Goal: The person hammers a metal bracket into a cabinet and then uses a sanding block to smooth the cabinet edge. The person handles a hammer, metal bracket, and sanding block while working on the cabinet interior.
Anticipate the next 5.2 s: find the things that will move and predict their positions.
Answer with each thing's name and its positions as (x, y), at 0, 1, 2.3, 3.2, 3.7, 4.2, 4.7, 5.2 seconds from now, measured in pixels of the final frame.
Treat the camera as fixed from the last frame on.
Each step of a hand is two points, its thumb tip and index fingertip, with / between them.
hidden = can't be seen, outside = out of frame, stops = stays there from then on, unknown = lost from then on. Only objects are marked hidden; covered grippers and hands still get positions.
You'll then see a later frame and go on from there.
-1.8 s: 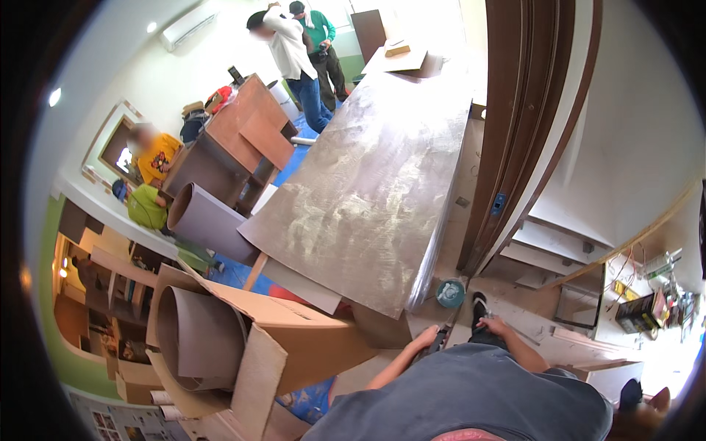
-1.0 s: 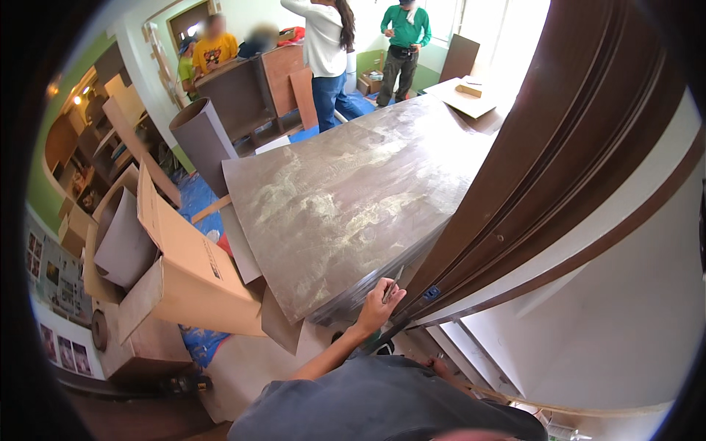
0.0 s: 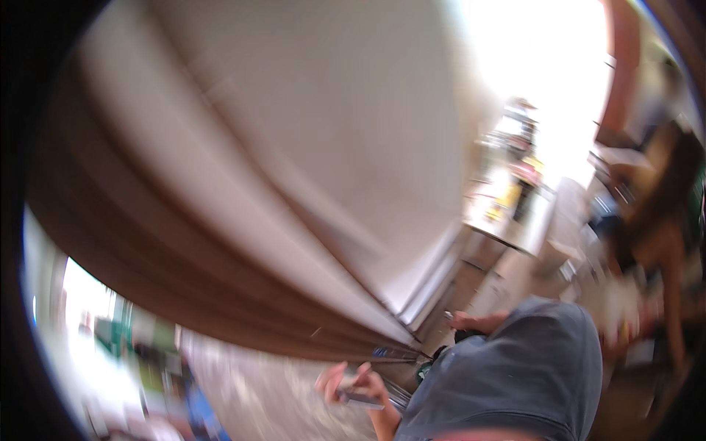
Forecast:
claw hammer with teal handle: (455, 325) (524, 366) (508, 355) (509, 358) stops
left hand: (360, 359)/(338, 377) (310, 326)/(280, 341) (316, 321)/(289, 326) (320, 312)/(295, 308) (318, 315)/(295, 308) (316, 321)/(295, 310) (312, 329)/(295, 316) (307, 338)/(294, 322)
right hand: (443, 327)/(453, 329) (516, 361)/(520, 368) (500, 353)/(504, 360) (500, 356)/(505, 361) (500, 356)/(504, 360) (502, 356)/(506, 361) (501, 358)/(506, 363) (498, 361)/(503, 364)

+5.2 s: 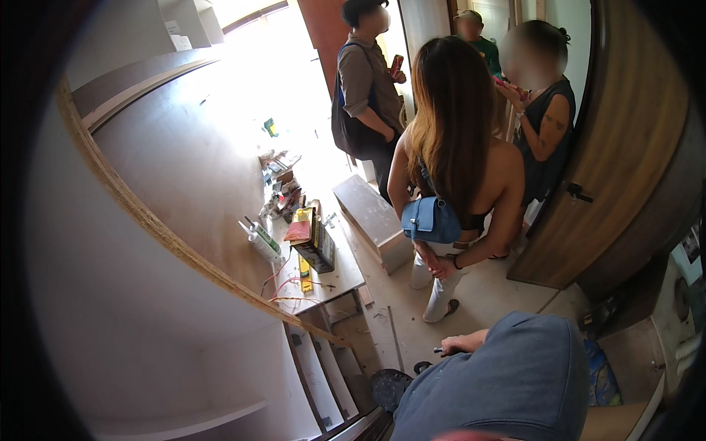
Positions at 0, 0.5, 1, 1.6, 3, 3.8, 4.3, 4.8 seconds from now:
claw hammer with teal handle: (445, 351) (445, 351) (445, 349) (441, 334) hidden (406, 359) (420, 344) (409, 289)
flat metal blade wrapped in tape: hidden hidden hidden outside outside outside outside (330, 424)
left hand: outside outside outside outside outside outside outside (319, 413)/(319, 414)
right hand: (439, 359)/(446, 353) (439, 357)/(445, 352) (439, 356)/(446, 351) (440, 343)/(446, 339) (404, 371)/(401, 367) (408, 368)/(413, 362) (417, 354)/(426, 351) (396, 285)/(407, 293)

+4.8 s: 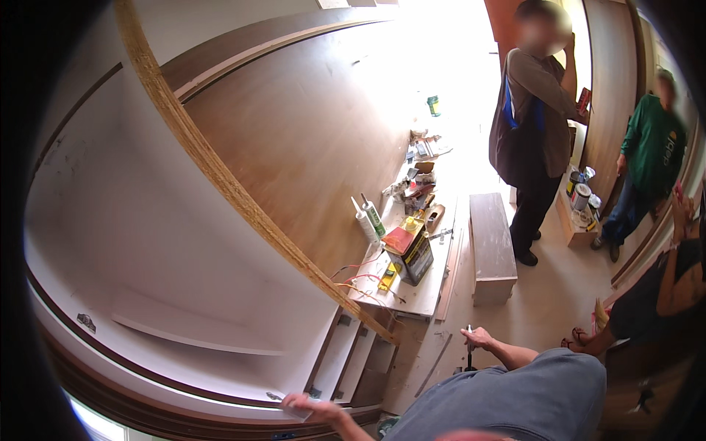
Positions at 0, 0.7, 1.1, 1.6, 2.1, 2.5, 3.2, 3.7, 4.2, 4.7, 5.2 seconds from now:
claw hammer with teal handle: (470, 342) (469, 273) (492, 267) (522, 293) (518, 301) (513, 302) (510, 294) (463, 194) (454, 164) (440, 66) (394, 22)
flat metal blade wrapped in tape: (297, 411) (425, 276) (448, 287) (442, 358) (441, 379) (444, 371) (448, 323) (432, 211) (422, 170) (417, 64) (367, 25)
dusty brown wooden drawer: (492, 243) (492, 243) (492, 243) (492, 243) (492, 247) (490, 249) (486, 248) (478, 196) stops
left hand: (295, 400)/(298, 399) (428, 271)/(439, 275) (454, 287)/(449, 291) (450, 351)/(443, 363) (451, 373)/(445, 387) (452, 366)/(451, 379) (454, 314)/(449, 326) (430, 206)/(440, 209) (417, 166)/(420, 169) (377, 65)/(363, 70) (317, 18)/(314, 9)
right hand: (461, 331)/(466, 343) (458, 284)/(458, 271) (474, 269)/(482, 263) (510, 280)/(515, 282) (509, 282)/(522, 292) (505, 281)/(514, 294) (498, 278)/(506, 285) (451, 198)/(450, 202) (443, 174)/(450, 168) (432, 65)/(441, 66) (384, 23)/(393, 23)

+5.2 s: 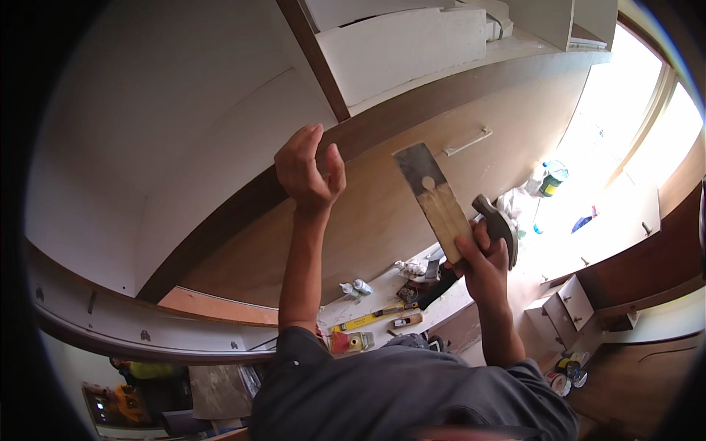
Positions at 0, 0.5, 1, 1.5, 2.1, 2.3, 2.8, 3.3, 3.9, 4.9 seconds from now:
claw hammer with teal handle: (481, 245) (429, 226) (418, 214) (417, 215) (418, 215) (422, 216) (428, 263) (424, 260) (430, 258) (424, 255)
flat metal blade wrapped in tape: (435, 203) (383, 183) (371, 178) (369, 178) (371, 176) (372, 176) (375, 176) stops
left hand: (332, 142)/(321, 126) (357, 157)/(353, 144) (344, 156)/(348, 148) (343, 156)/(347, 150) (401, 175)/(407, 162) (404, 170)/(403, 158) (408, 166)/(406, 155) (409, 163)/(405, 154) (408, 167)/(405, 157) (408, 161)/(406, 151)
right hand: (459, 236)/(480, 242) (405, 218)/(429, 222) (392, 213)/(414, 216) (389, 215)/(411, 218) (391, 206)/(405, 205) (394, 208)/(409, 209) (398, 273)/(410, 256) (396, 279)/(416, 261) (398, 277)/(412, 251) (400, 258)/(409, 245)

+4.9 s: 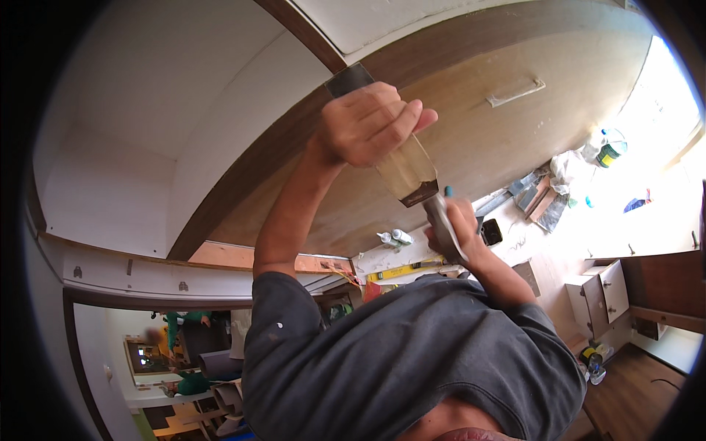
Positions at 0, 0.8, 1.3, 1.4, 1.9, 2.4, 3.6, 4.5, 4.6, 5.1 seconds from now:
claw hammer with teal handle: (446, 226) (457, 229) (463, 222) (464, 222) (456, 224) (439, 223) (456, 248) (467, 246) (471, 240) (477, 211)
flat metal blade wrapped in tape: (386, 137) (383, 135) (383, 135) (384, 135) (382, 134) (382, 136) (384, 134) (385, 135) (385, 134) (415, 152)
left hand: (426, 114)/(419, 104) (426, 117)/(415, 110) (422, 117)/(419, 109) (421, 117)/(418, 110) (425, 117)/(416, 109) (422, 116)/(419, 107) (424, 111)/(417, 103) (425, 114)/(419, 104) (429, 120)/(425, 111) (444, 155)/(459, 147)
right hand: (417, 226)/(429, 213) (421, 248)/(450, 228) (428, 228)/(449, 209) (429, 230)/(448, 211) (420, 234)/(442, 216) (412, 221)/(428, 217) (415, 257)/(439, 245) (429, 275)/(458, 249) (439, 260)/(453, 227) (446, 197)/(442, 176)

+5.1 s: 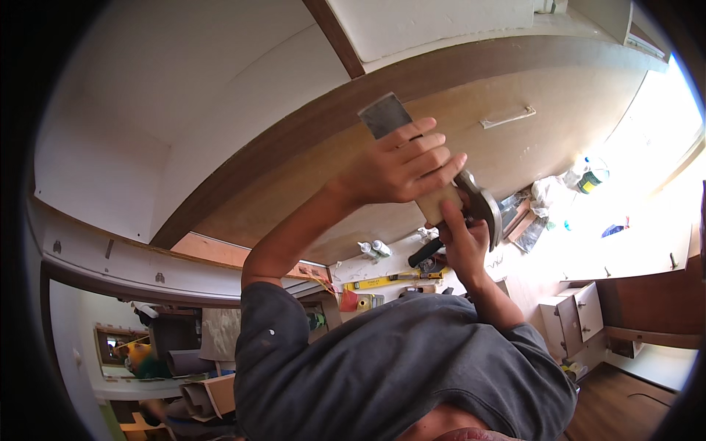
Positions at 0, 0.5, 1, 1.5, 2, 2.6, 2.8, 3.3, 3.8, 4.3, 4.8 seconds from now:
claw hammer with teal handle: (466, 220) (437, 208) (435, 205) (447, 214) (422, 236) (416, 232) (436, 258) (439, 256) (429, 240) (477, 245) (528, 248)
flat metal blade wrapped in tape: (414, 161) (387, 144) stops
left hand: (441, 166)/(456, 160) (418, 143)/(425, 137) (420, 143)/(421, 134) (423, 145)/(417, 131) (425, 136)/(419, 126) (420, 130)/(416, 123) (420, 130)/(416, 123) (425, 131)/(414, 123) (419, 126)/(416, 122) (420, 124)/(415, 121) (426, 126)/(416, 122)
right hand: (438, 205)/(435, 187) (410, 184)/(413, 157) (412, 178)/(413, 151) (428, 200)/(424, 184) (390, 254)/(414, 231) (389, 232)/(407, 222) (403, 276)/(422, 260) (400, 261)/(422, 254) (403, 239)/(415, 229) (434, 267)/(447, 238) (494, 259)/(482, 246)

